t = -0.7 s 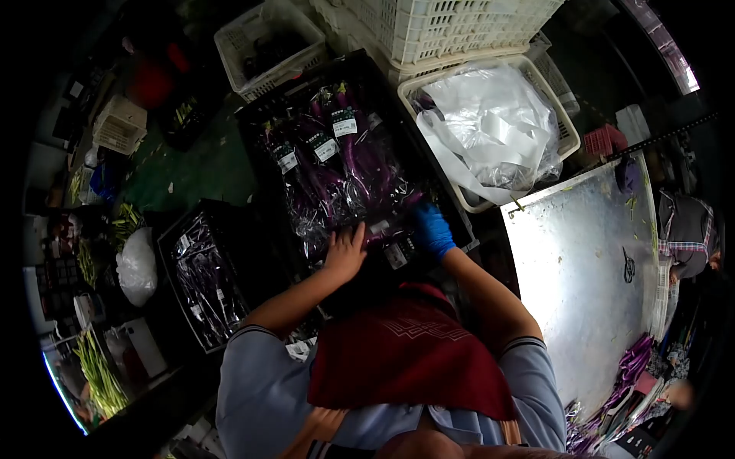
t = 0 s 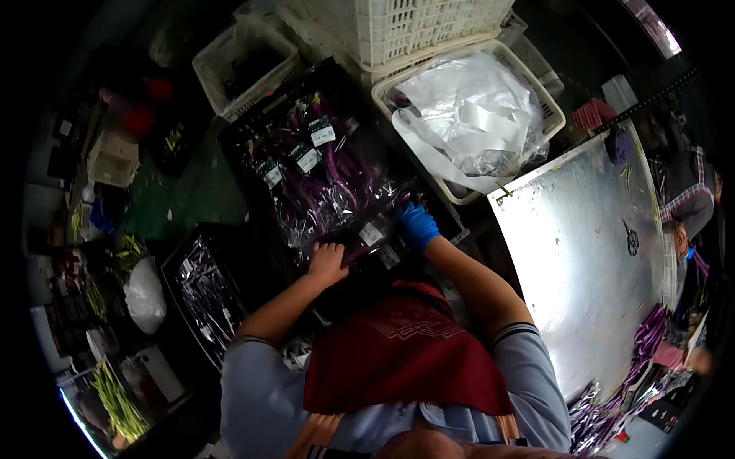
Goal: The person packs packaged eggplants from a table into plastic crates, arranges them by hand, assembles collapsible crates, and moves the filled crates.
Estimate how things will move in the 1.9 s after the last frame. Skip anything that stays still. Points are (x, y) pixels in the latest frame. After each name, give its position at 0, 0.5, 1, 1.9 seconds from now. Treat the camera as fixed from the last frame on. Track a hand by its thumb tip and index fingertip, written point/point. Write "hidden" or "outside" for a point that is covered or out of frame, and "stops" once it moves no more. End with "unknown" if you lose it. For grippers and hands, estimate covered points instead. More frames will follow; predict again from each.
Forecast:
left hand: (346, 268)/(338, 251) (342, 259)/(334, 228) (363, 269)/(364, 239) (357, 238)/(351, 227)
right hand: (405, 223)/(398, 210) (388, 226)/(387, 223) (398, 245)/(397, 238) (416, 252)/(417, 239)

